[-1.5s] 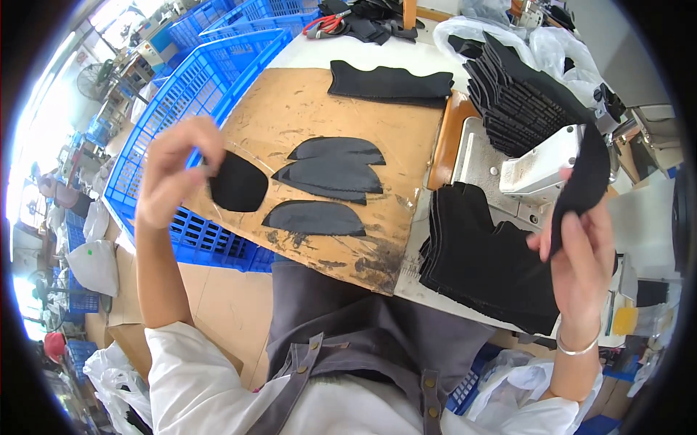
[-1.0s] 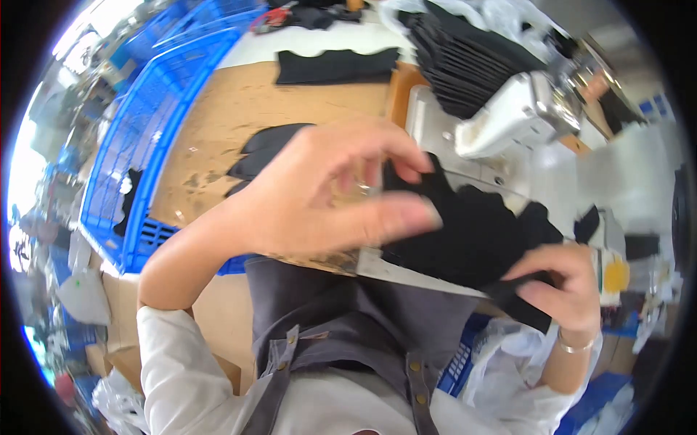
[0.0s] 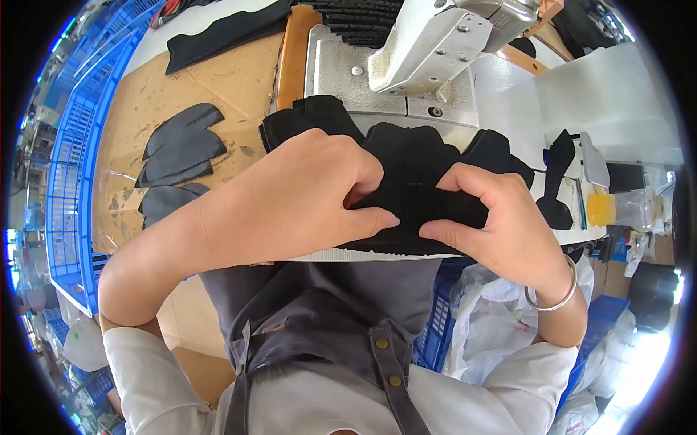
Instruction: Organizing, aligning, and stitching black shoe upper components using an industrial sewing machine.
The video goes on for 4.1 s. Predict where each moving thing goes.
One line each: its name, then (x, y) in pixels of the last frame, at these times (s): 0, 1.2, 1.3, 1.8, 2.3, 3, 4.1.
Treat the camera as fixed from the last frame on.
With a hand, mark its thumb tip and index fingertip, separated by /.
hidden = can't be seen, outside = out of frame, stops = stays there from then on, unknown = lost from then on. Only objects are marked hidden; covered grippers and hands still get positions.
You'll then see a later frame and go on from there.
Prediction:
small black half-moon reinforcement piece: (419, 211) (405, 212) (407, 212) (406, 213) (437, 212) (444, 209) hidden
large black scalloped shoe upper: (405, 169) (405, 169) (405, 169) (405, 169) (405, 169) (405, 169) (226, 25)
left hand: (388, 223)/(324, 198) (362, 211)/(322, 202) (363, 210)/(325, 201) (342, 226)/(323, 189) (378, 267)/(419, 206) (373, 261)/(420, 216) (212, 42)/(221, 11)
right hand: (430, 233)/(449, 200) (426, 236)/(448, 195) (425, 237)/(448, 194) (426, 236)/(451, 195) (465, 213)/(486, 220) (474, 216)/(499, 200) (480, 251)/(471, 244)

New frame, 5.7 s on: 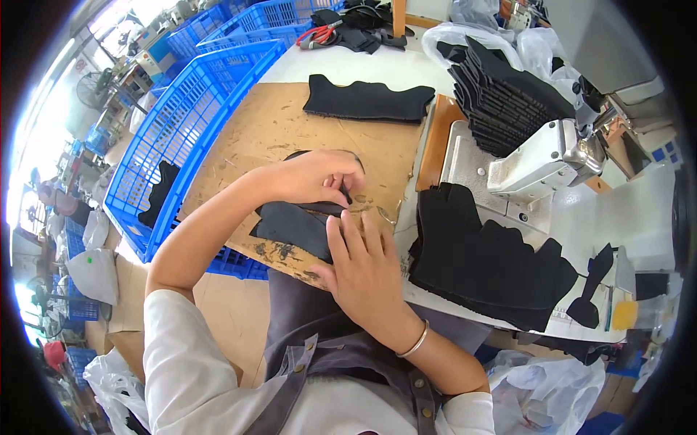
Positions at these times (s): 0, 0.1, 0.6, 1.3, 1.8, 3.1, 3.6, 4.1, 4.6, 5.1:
small black half-moon reinforcement piece: (300, 156) (339, 154) (245, 135) (319, 178) (304, 193) (202, 140) (217, 124) (225, 117) (217, 109) (247, 156)
small black half-moon reinforcement piece: (326, 181) (326, 181) (321, 185) (317, 206) (346, 194) (261, 155) (266, 175) (255, 186) (295, 238) (441, 346)
small black half-moon reinforcement piece: (325, 208) (325, 208) (327, 207) (340, 211) (356, 213) (330, 225) (338, 222) stops
left hand: (342, 205)/(349, 190) (330, 189)/(332, 181) (225, 117)/(222, 89) (319, 195)/(339, 155) (309, 208)/(330, 166) (190, 122)/(190, 107) (165, 109)/(166, 57) (173, 101)/(174, 55) (163, 91)/(164, 55) (264, 122)/(272, 101)
right hand: (317, 268)/(337, 222) (319, 264)/(339, 219) (347, 240)/(353, 216) (355, 208)/(370, 152) (333, 209)/(359, 159) (320, 285)/(332, 226) (279, 218)/(282, 177) (252, 208)/(281, 134) (281, 211)/(253, 209) (429, 329)/(439, 308)

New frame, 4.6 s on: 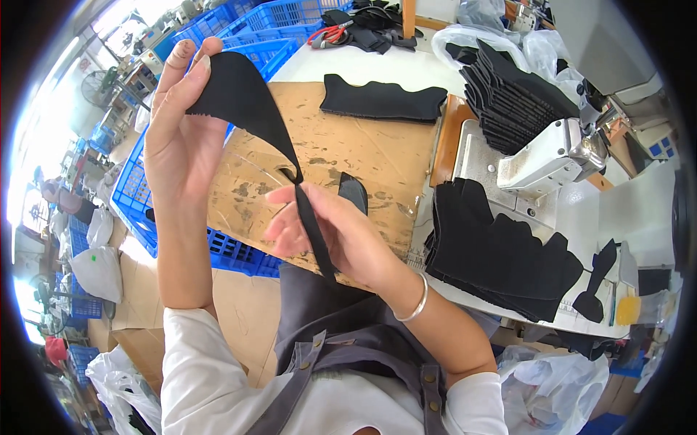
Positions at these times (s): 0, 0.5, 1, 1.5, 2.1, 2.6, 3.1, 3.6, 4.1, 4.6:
small black half-moon reinforcement piece: (242, 101) (264, 151) (312, 148) (304, 148) stops
small black half-moon reinforcement piece: (314, 231) (461, 332) (546, 353) (531, 339) (513, 268) (513, 274) (515, 274) (514, 273) (506, 270) (505, 270)
left hand: (189, 81)/(189, 45) (281, 118)/(289, 97) (321, 147)/(319, 123) (427, 180)/(423, 173) (511, 277)/(490, 265) (498, 279)/(479, 254) (496, 285)/(482, 257) (488, 279)/(474, 254) (477, 269)/(456, 254) (475, 276)/(458, 257)
right hand: (302, 203)/(273, 202) (447, 316)/(456, 295) (544, 328)/(546, 325) (538, 355)/(544, 346) (539, 281)/(529, 264) (519, 288)/(528, 270) (517, 291)/(530, 272) (506, 294)/(529, 268) stops

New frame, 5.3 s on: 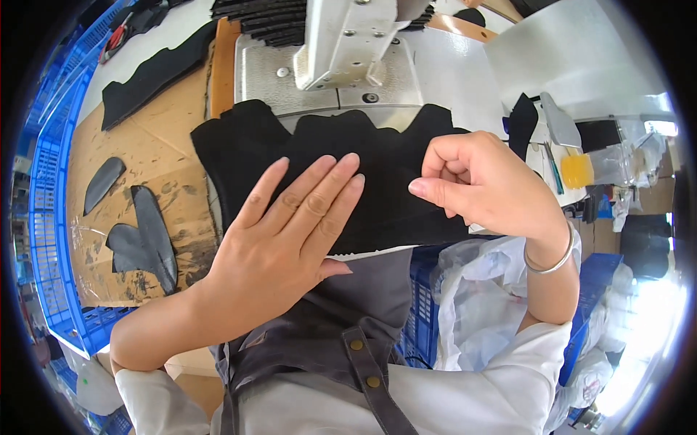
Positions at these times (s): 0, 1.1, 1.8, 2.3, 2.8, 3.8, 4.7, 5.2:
small black half-moon reinforcement piece: (103, 184) (103, 184) (103, 184) (103, 184) (103, 184) (291, 198) (385, 216) (381, 214)
small black half-moon reinforcement piece: (383, 201) (407, 200) hidden hidden hidden hidden hidden hidden
large black scalloped shoe upper: (338, 174) (338, 174) (349, 170) (105, 80) (151, 74) stops
large black scalloped shoe upper: hidden hidden hidden (339, 152) (325, 145) hidden (357, 172) (357, 172)
right hand: (415, 189)/(442, 193) (423, 203)/(451, 200) (444, 192)/(466, 128) (453, 275)/(465, 195) (373, 242)/(387, 138) (366, 346)/(344, 105) (405, 237)/(421, 211) (402, 238)/(420, 208)

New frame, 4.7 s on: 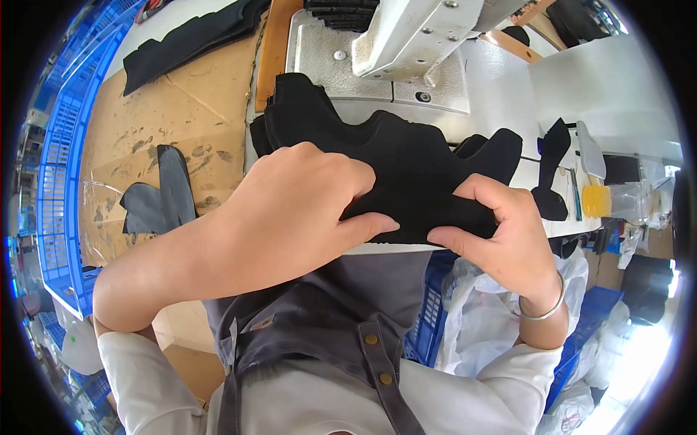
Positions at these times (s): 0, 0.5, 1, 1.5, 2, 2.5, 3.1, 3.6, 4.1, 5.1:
small black half-moon reinforcement piece: (423, 213) (420, 211) (409, 210) (402, 208) (444, 202) (453, 212) (458, 218) (459, 203) hidden hidden
large black scalloped shoe upper: (397, 169) (397, 169) (397, 169) (397, 169) (397, 169) (397, 169) (397, 169) (397, 169) (396, 158) (191, 38)
left hand: (382, 222)/(322, 210) (384, 224)/(328, 208) (364, 212)/(324, 197) (356, 210)/(322, 201) (368, 250)/(422, 183) (399, 257)/(455, 178) (387, 253)/(458, 198) (385, 258)/(463, 215) (402, 254)/(464, 212) (172, 91)/(171, 67)
right hand: (438, 236)/(458, 214) (436, 237)/(457, 210) (425, 240)/(454, 198) (424, 239)/(452, 197) (431, 223)/(459, 194) (470, 207)/(486, 214) (471, 218)/(484, 220) (470, 225)/(484, 222) (475, 220)/(513, 180) (382, 304)/(374, 291)

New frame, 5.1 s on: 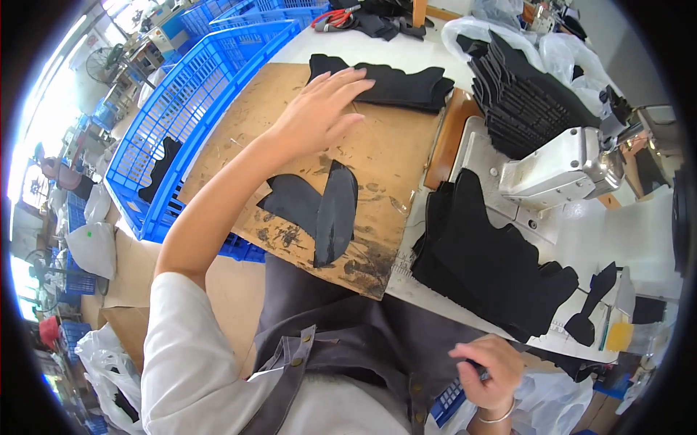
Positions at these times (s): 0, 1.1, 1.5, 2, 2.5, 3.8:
small black half-moon reinforcement piece: (335, 213) (339, 211) (342, 203) (252, 107) (492, 291) (511, 289)
left hand: (358, 123)/(363, 101) (316, 259)/(328, 238) (319, 251)/(331, 233) (250, 103)/(246, 94) (480, 300)/(494, 263) (488, 285)/(471, 249)
right hand: (456, 359)/(459, 347) (345, 289)/(341, 255) (343, 282)/(339, 250) (345, 267)/(351, 263) (488, 324)/(506, 295) (499, 309)/(520, 297)

